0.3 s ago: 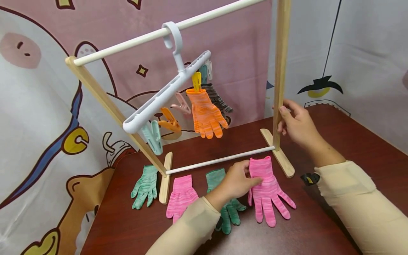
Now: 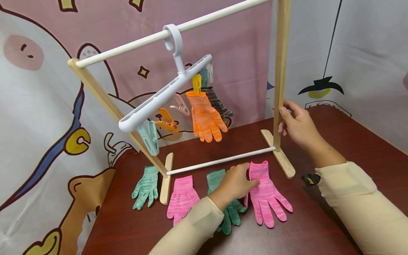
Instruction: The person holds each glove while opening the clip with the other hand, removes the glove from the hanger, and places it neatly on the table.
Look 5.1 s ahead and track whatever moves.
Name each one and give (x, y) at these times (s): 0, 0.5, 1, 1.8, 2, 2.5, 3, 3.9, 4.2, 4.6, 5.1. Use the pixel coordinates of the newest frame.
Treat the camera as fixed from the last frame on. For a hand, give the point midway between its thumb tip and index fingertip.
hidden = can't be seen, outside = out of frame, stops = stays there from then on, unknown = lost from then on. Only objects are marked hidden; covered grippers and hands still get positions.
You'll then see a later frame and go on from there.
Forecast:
yellow clip: (197, 84) (197, 84) (197, 84) (197, 84) (197, 84) (197, 84) (197, 84) (197, 84) (198, 82) (202, 83) (205, 86)
left hand: (263, 175) (262, 179) (261, 185) (256, 174) (252, 160) (224, 128) (207, 106) (197, 82) (201, 78) (206, 81) (210, 84)

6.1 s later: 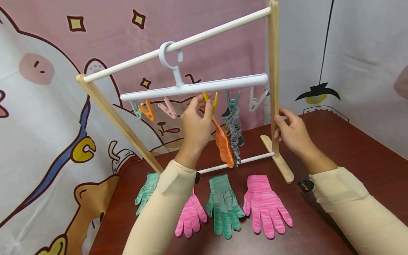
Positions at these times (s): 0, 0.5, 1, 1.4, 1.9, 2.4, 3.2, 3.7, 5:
orange knit glove: (222, 142) (222, 142) (222, 142) (222, 142) (226, 145) (222, 145) (219, 145) (221, 152) (225, 157)
left hand: (215, 97) (220, 96) (221, 96) (220, 96) (224, 97) (224, 98) (222, 102) (221, 100) (187, 133)
right hand: (280, 112) (284, 112) (262, 120) (249, 128) (228, 134) (226, 132) (227, 133) (230, 141) (236, 149)

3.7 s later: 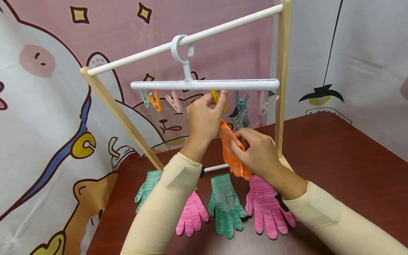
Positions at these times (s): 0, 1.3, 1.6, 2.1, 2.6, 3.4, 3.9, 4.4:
orange knit glove: (233, 151) (236, 156) (235, 156) (234, 158) (232, 158) (237, 156) (253, 159) (286, 158)
yellow clip: (217, 98) (209, 95) stops
left hand: (230, 98) (193, 131) (173, 144) (148, 148) (160, 155) (163, 161) stops
right hand: (237, 140) (242, 148) (242, 149) (240, 150) (240, 151) (245, 145) (262, 144) (292, 139)

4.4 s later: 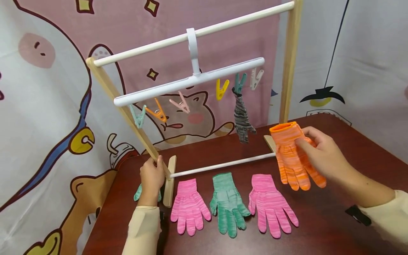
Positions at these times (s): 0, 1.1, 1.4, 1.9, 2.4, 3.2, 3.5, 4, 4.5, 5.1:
orange knit glove: hidden (293, 148) (292, 149) (287, 146) (289, 147) (307, 144) stops
right hand: (299, 138) (312, 129) (305, 129) (299, 131) (303, 137) (308, 133) (309, 128) (305, 126) (289, 130) (277, 131)

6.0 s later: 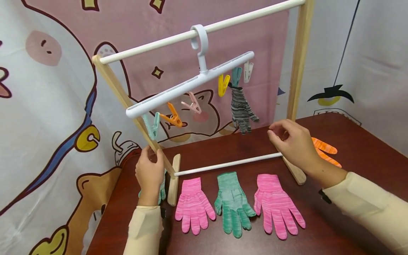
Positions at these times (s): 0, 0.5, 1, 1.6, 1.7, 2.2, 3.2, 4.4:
gray and black striped glove: (241, 110) (241, 110) (241, 110) (241, 110) (241, 110) (247, 112) (247, 113) (249, 119)
left hand: (160, 148) (168, 145) (210, 132) (232, 109) (234, 107) (241, 100) (250, 96) (252, 95)
right hand: (275, 131) (275, 127) (269, 117) (265, 98) (264, 95) (259, 83) (254, 80) (254, 98)

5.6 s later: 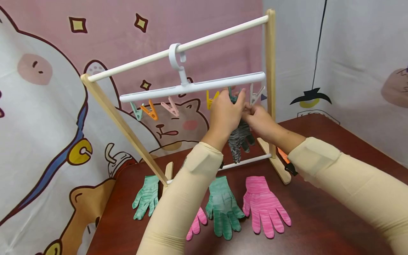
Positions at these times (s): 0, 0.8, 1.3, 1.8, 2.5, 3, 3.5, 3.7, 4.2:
gray and black striped glove: (241, 136) (242, 138) (243, 140) (246, 141) (250, 144) (252, 148) (261, 153) (270, 153) (292, 160)
left hand: (245, 92) (242, 96) (239, 91) (203, 123) (139, 141) (157, 153) (156, 159) stops
right hand: (241, 111) (240, 115) (242, 117) (245, 122) (249, 125) (251, 129) (261, 135) (270, 133) (289, 137)

